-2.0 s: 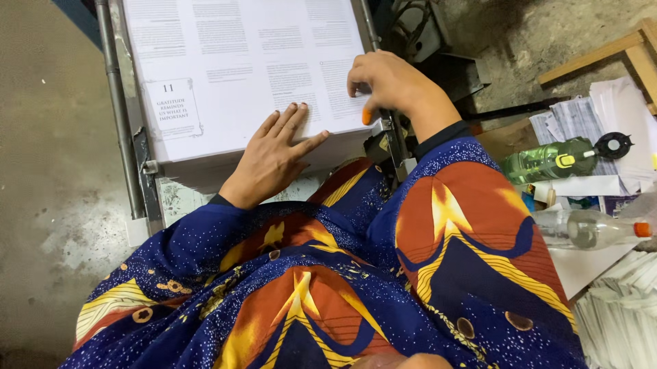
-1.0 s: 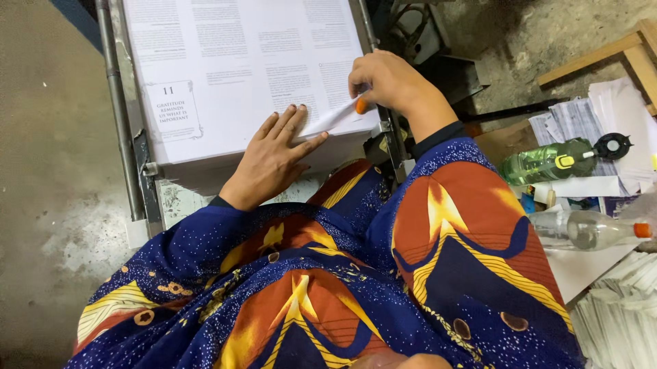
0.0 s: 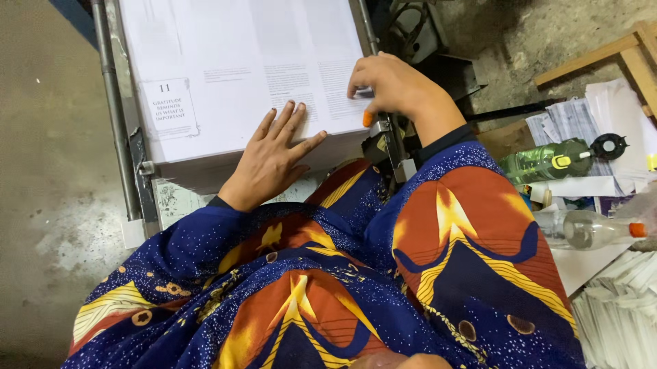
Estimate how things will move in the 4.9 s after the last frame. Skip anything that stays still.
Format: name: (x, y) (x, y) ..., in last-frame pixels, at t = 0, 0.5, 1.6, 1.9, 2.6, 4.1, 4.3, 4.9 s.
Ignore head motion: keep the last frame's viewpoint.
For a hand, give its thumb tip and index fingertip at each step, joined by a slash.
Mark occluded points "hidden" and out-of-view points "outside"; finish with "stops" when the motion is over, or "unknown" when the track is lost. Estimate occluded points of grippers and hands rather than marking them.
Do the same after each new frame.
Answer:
right hand: (367, 125)/(351, 99) (358, 113)/(357, 99) (367, 124)/(353, 98) (357, 111)/(354, 97) (357, 110)/(354, 97) (354, 110)/(354, 98) (365, 127)/(348, 99) (360, 109)/(353, 99)

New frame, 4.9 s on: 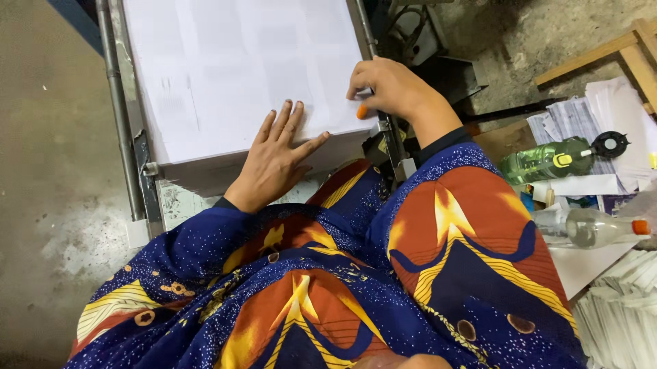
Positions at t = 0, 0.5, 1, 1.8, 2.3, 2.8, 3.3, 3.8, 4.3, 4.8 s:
right hand: (360, 111)/(352, 101) (355, 109)/(353, 100) (364, 125)/(349, 99) (363, 122)/(352, 99) (365, 127)/(347, 98) (356, 106)/(350, 99) (361, 119)/(354, 100) (365, 127)/(347, 99) (358, 118)/(351, 100) (356, 108)/(352, 101)

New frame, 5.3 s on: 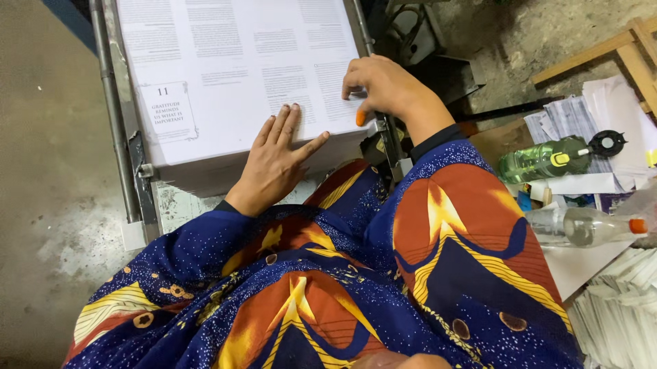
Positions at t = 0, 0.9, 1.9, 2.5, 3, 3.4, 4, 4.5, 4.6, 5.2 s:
right hand: (361, 127)/(347, 101) (354, 115)/(348, 101) (359, 122)/(346, 100) (358, 117)/(349, 104) (362, 127)/(347, 99) (360, 115)/(349, 95) (357, 113)/(359, 106) (359, 123)/(353, 102) (354, 114)/(354, 101) (360, 127)/(349, 98)

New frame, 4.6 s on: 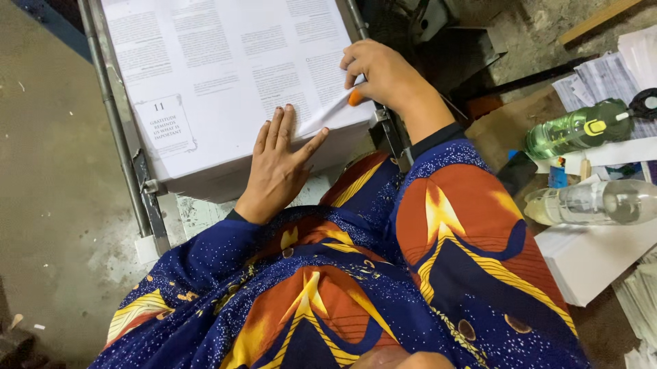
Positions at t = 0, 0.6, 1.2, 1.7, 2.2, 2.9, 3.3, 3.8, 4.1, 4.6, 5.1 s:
left hand: (305, 159)/(326, 129) (302, 157)/(324, 128) (303, 160)/(324, 132) (305, 163)/(324, 132) (302, 160)/(323, 132) (300, 163)/(318, 133) (292, 155)/(318, 128) (290, 155)/(320, 126) (292, 156)/(323, 126) stops
right hand: (350, 106)/(348, 92) (358, 118)/(344, 89) (349, 103)/(346, 93) (352, 97)/(346, 91) (351, 98)/(346, 91) (343, 98)/(344, 92) (347, 96)/(342, 90) (361, 119)/(344, 92) (356, 107)/(351, 92) (352, 101)/(346, 89) (353, 108)/(349, 89)

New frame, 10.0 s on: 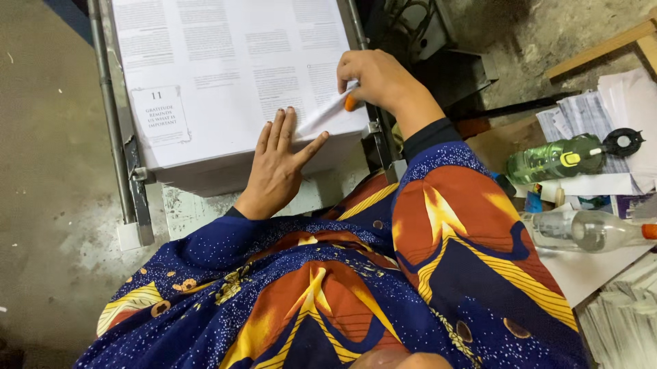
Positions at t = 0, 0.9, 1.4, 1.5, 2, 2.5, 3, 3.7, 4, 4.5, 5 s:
right hand: (348, 108)/(347, 95) (357, 128)/(339, 97) (350, 115)/(342, 97) (352, 123)/(337, 94) (345, 120)/(343, 102) (351, 131)/(339, 102) (352, 129)/(341, 103) (354, 129)/(342, 100) (348, 126)/(343, 101) (352, 130)/(342, 100) (348, 125)/(342, 100)

